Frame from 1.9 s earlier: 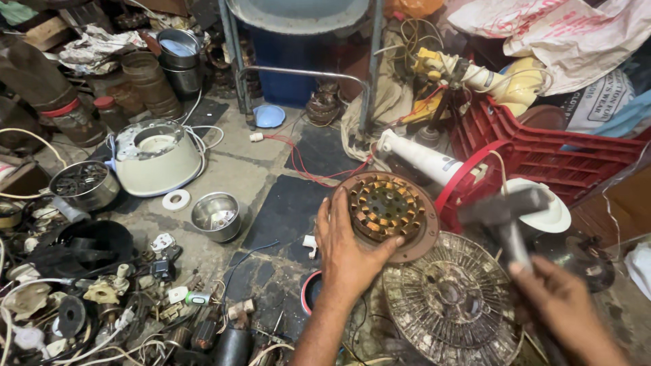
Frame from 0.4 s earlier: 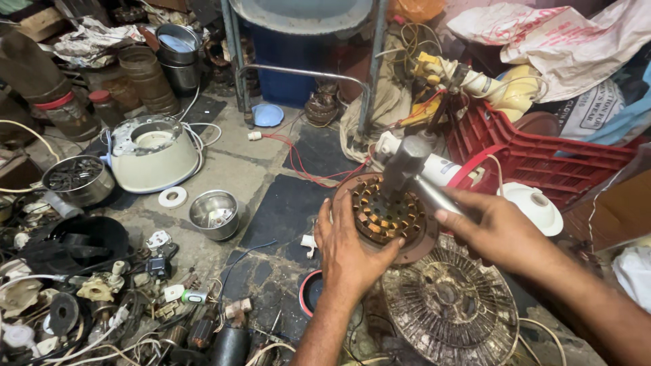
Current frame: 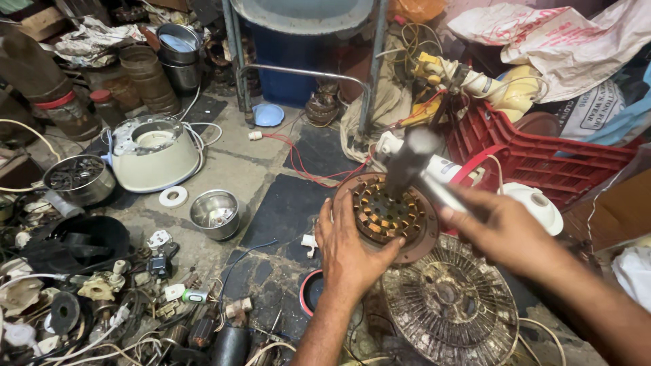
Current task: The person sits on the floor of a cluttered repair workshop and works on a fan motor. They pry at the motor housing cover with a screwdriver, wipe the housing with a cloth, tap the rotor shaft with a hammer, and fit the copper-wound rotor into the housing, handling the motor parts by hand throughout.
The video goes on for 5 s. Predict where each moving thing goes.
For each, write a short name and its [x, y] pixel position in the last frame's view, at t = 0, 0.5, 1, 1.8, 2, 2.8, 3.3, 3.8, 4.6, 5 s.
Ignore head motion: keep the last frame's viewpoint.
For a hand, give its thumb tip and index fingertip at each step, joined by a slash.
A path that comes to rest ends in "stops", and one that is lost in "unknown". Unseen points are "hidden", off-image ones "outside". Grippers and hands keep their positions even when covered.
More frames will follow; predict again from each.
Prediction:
steel-handled hammer: [429, 184] [429, 186] [432, 183] [426, 190] [431, 181] [424, 189] [476, 213] [472, 277] [484, 299] [492, 313]
copper-wound rotor in brown round cover: [388, 216] [389, 215] [388, 216] [387, 216] [388, 216] [387, 216] [386, 217] [387, 217] [538, 316] outside
left hand: [399, 244]/[344, 191] [399, 245]/[344, 192] [399, 245]/[344, 192] [397, 245]/[343, 193] [398, 245]/[344, 193] [395, 245]/[345, 194] [353, 211]/[313, 198] [348, 218]/[361, 214] [508, 340]/[480, 265] outside
right hand: [444, 212]/[446, 186] [443, 218]/[447, 189] [445, 214]/[451, 188] [438, 217]/[440, 194] [445, 213]/[446, 188] [438, 220]/[441, 198] [480, 252]/[495, 231] [481, 302]/[492, 281] outside/[581, 247] outside

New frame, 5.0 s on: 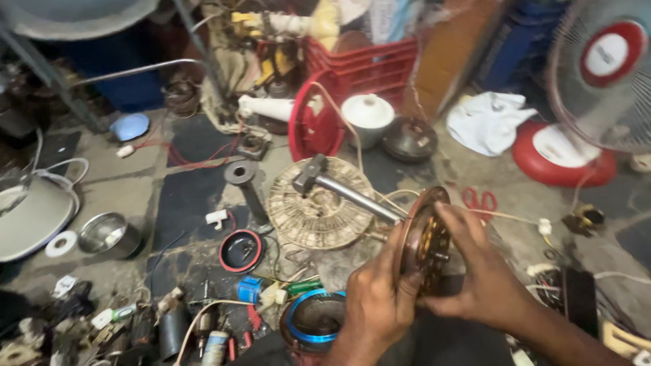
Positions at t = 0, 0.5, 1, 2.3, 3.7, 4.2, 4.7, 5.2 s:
copper-wound rotor in brown round cover: [425, 247] [475, 271] [494, 299] [431, 290] [403, 230] [409, 251] [409, 260] [400, 254]
left hand: [418, 269]/[398, 222] [455, 316]/[443, 259] [485, 360]/[470, 280] [371, 278]/[353, 248] [440, 264]/[448, 253] [425, 300]/[356, 209] [383, 290]/[422, 248] [303, 242]/[292, 229]
right hand: [425, 301]/[437, 205] [500, 292]/[474, 291] [539, 264]/[503, 247] [480, 270]/[464, 244] [408, 253]/[375, 245] [424, 241]/[390, 233] [396, 286]/[385, 243] [425, 246]/[372, 262]

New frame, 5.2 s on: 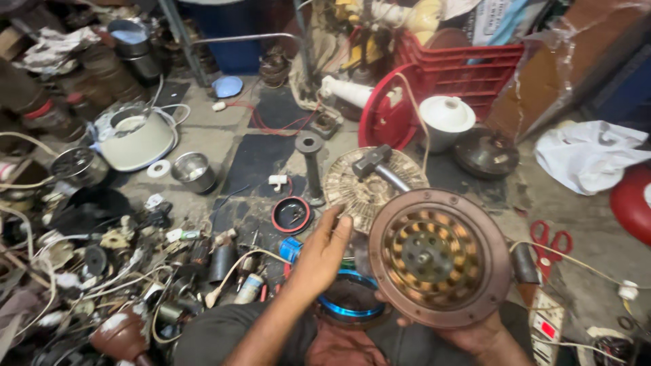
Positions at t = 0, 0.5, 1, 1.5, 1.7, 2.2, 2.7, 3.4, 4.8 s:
copper-wound rotor in brown round cover: [437, 257] [407, 263] [347, 177] [329, 107] [326, 115] [321, 121] [311, 136] stops
left hand: [347, 221]/[340, 208] [345, 239]/[366, 240] [304, 162]/[311, 157] [271, 175]/[274, 170] [274, 180]/[278, 176] [274, 177]/[278, 172] [279, 168]/[283, 155] [151, 164]/[173, 166] [364, 295]/[362, 297]
right hand: [467, 261]/[408, 260] [430, 243]/[391, 241] [402, 169]/[382, 167] [372, 109]/[357, 108] [367, 115]/[353, 114] [365, 118]/[351, 114] [357, 133]/[342, 133] [420, 270]/[423, 249] [415, 259]/[415, 244]

